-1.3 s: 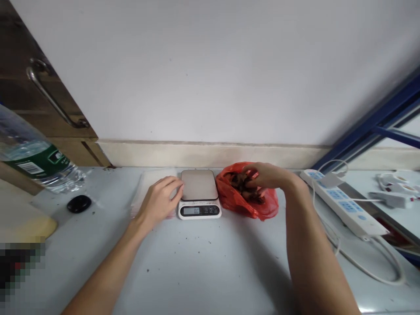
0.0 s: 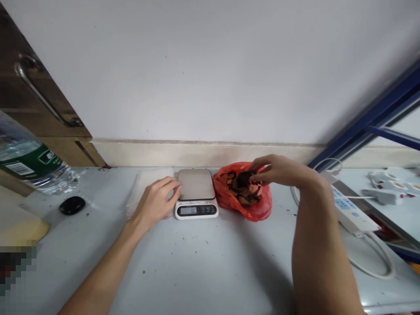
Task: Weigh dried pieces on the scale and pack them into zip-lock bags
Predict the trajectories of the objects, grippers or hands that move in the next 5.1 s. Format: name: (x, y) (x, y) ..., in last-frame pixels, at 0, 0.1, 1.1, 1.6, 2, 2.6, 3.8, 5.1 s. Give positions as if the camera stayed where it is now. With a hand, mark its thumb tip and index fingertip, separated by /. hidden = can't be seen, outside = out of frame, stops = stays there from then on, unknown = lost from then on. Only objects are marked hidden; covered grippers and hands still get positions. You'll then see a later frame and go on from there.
dried peel with dark and pale lobes: (245, 179) (245, 179) (195, 184) stops
curled brown dried peel: hidden hidden hidden hidden (236, 181) (218, 173) (205, 183) (203, 183)
left hand: (178, 186)/(183, 190) (178, 186)/(183, 190) (175, 185)/(181, 188) (175, 186)/(181, 189) (176, 186)/(181, 190) (176, 186)/(181, 189) (173, 184)/(178, 187) (150, 202)/(166, 195)
right hand: (252, 177)/(246, 176) (252, 174)/(247, 174) (203, 189)/(189, 186) (245, 181)/(237, 177) (243, 194)/(229, 184) (227, 176)/(217, 177) (210, 182)/(197, 177) (231, 173)/(224, 170)

